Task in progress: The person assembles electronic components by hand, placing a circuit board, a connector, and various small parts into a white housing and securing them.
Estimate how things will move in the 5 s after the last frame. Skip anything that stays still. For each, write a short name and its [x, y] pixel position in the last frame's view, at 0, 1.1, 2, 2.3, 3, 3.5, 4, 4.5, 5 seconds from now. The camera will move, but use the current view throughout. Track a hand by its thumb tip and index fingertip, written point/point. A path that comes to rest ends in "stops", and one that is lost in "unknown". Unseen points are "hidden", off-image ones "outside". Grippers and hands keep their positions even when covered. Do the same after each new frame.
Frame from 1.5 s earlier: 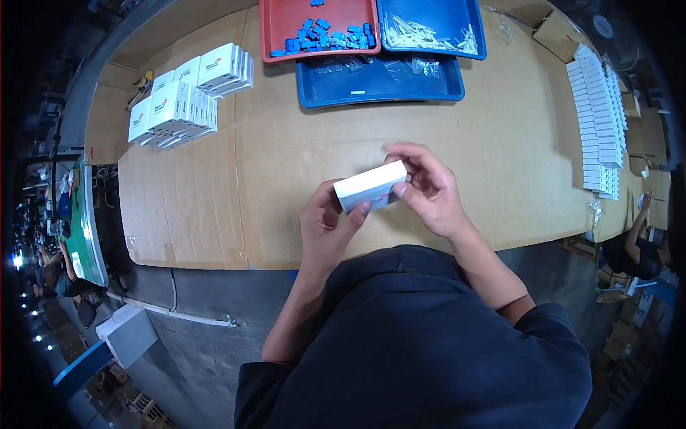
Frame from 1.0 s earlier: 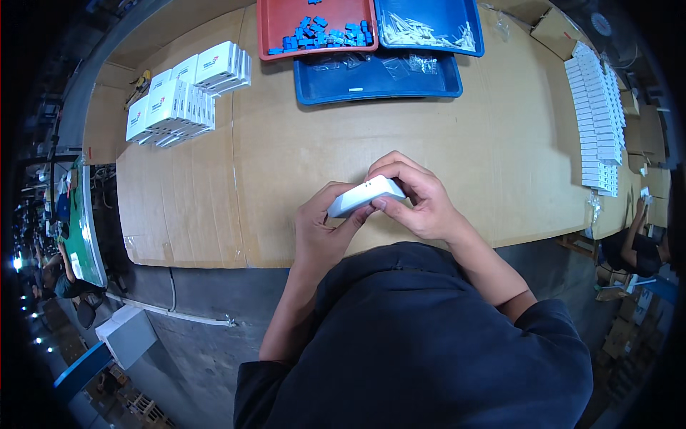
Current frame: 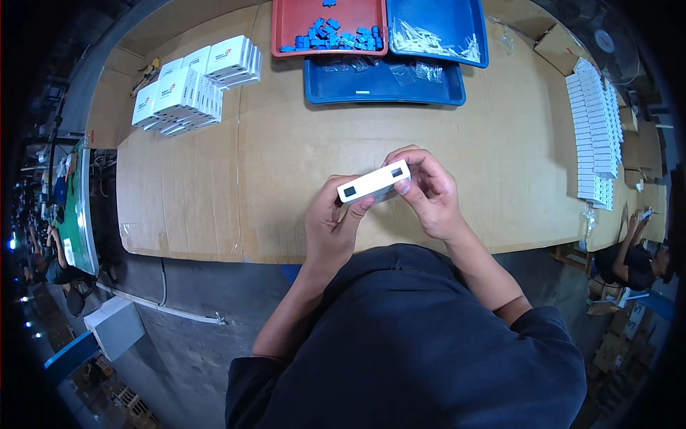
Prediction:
white plastic device housing: [374, 182] [414, 217] [606, 217] [621, 184] [609, 152] hidden hidden hidden hidden
left hand: [369, 197]/[363, 183] [406, 239]/[400, 212] [455, 241]/[465, 225] [465, 234]/[472, 209] [468, 254]/[471, 220] [476, 248]/[475, 213] [482, 240]/[484, 219] [368, 217]/[366, 206] [264, 214]/[247, 209]
right hand: [395, 184]/[391, 162] [431, 239]/[437, 198] [606, 227]/[605, 221] [625, 187]/[622, 185] [617, 137]/[611, 142] [634, 152]/[634, 153] [540, 200]/[536, 203] [460, 216]/[462, 227] [287, 44]/[283, 30]

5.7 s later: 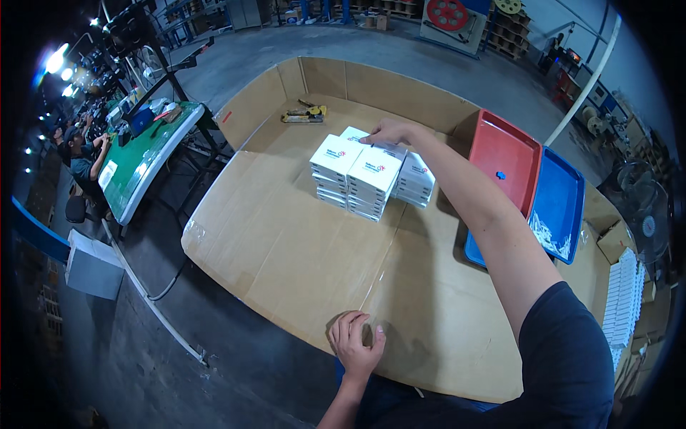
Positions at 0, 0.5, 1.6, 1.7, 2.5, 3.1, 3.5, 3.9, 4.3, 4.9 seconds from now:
white plastic device housing: [356, 136] [404, 76] [523, 338] [512, 342] [469, 391] stops
left hand: [376, 329]/[367, 318] [376, 328]/[368, 319] [394, 332]/[390, 317] [412, 338]/[409, 319] [468, 377]/[474, 375] stops
right hand: [360, 144]/[372, 144] [417, 80]/[417, 80] [528, 332]/[519, 327] [517, 338]/[508, 333] [458, 405]/[478, 376] [458, 404]/[478, 372] [469, 410]/[484, 373] stops

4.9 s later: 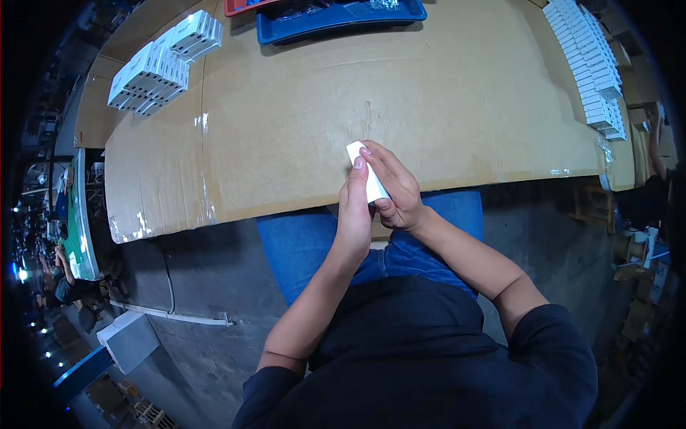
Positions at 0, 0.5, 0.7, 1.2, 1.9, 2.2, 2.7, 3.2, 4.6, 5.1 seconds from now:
white plastic device housing: [368, 173] [361, 169] [348, 168] [334, 167] [335, 175] [338, 176] [346, 169] [339, 178] [364, 182] [368, 182]
left hand: [354, 160]/[376, 158] [342, 157]/[365, 151] [341, 156]/[335, 135] [322, 165]/[316, 134] [325, 175]/[321, 140] [330, 175]/[322, 141] [360, 192]/[318, 134] [351, 201]/[328, 144] [333, 163]/[362, 148] [341, 162]/[375, 155]
right hand: [377, 205]/[364, 149] [380, 190]/[358, 139] [371, 175]/[362, 133] [347, 197]/[345, 155] [350, 198]/[346, 157] [352, 196]/[347, 158] [361, 163]/[340, 160] [345, 190]/[344, 156] [364, 213]/[355, 145] [361, 221]/[363, 157]

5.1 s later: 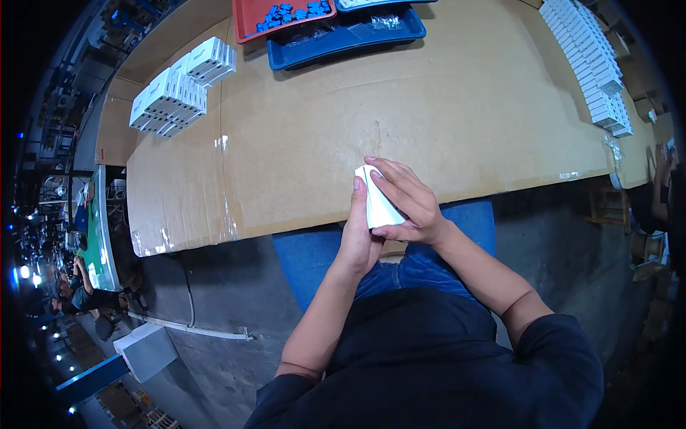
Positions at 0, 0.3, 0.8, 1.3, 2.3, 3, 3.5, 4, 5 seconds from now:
white plastic device housing: [378, 198] [377, 201] [357, 187] [344, 186] [349, 190] [344, 192] [354, 198] [350, 205] [355, 166]
left hand: [352, 180]/[385, 172] [351, 183]/[384, 174] [341, 183]/[337, 159] [332, 181]/[350, 172] [337, 183]/[358, 179] [347, 200]/[320, 160] [339, 211]/[333, 163] [374, 239]/[325, 167] [365, 195]/[327, 139]
right hand: [373, 235]/[371, 175] [373, 237]/[370, 178] [386, 186]/[365, 160] [367, 210]/[357, 177] [367, 212]/[364, 183] [369, 205]/[357, 177] [365, 228]/[362, 175] [356, 203]/[350, 180] [375, 167]/[362, 151]

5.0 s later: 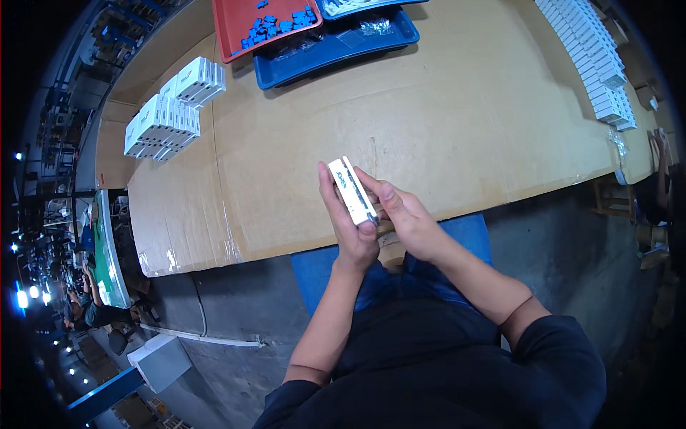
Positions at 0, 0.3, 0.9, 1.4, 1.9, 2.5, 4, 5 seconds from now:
white plastic device housing: [353, 192] [368, 205] [381, 221] [358, 205] [353, 202] [347, 200] [349, 219] [344, 228]
left hand: [363, 227]/[322, 163] [332, 189]/[363, 172] [350, 199]/[383, 185] [343, 201]/[342, 172] [341, 193]/[362, 187] [332, 192]/[356, 185] [331, 240]/[331, 178] [368, 252]/[317, 191]
right hand: [373, 193]/[360, 173] [370, 244]/[359, 176] [377, 262]/[371, 191] [389, 213]/[372, 171] [373, 223]/[364, 191] [370, 221]/[362, 191] [367, 245]/[359, 210] [351, 233]/[346, 203]

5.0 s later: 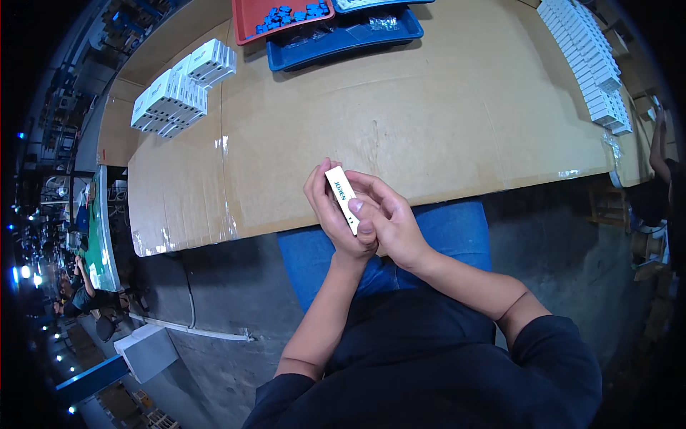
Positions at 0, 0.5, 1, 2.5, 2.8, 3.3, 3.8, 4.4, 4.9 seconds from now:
white plastic device housing: [343, 198] [341, 211] [343, 185] [352, 188] [351, 188] [348, 188] [343, 189] [359, 187] [346, 192]
left hand: [366, 217]/[318, 163] [344, 230]/[326, 175] [338, 203]/[323, 156] [336, 182]/[361, 174] [343, 183]/[364, 182] [342, 184]/[366, 185] [331, 181]/[355, 183] [357, 205]/[327, 153] [316, 201]/[323, 155]
right hand: [349, 203]/[346, 178] [351, 214]/[344, 183] [366, 199]/[357, 169] [376, 217]/[364, 176] [372, 213]/[362, 178] [368, 208]/[361, 179] [366, 204]/[356, 182] [366, 196]/[360, 171] [353, 220]/[353, 178]

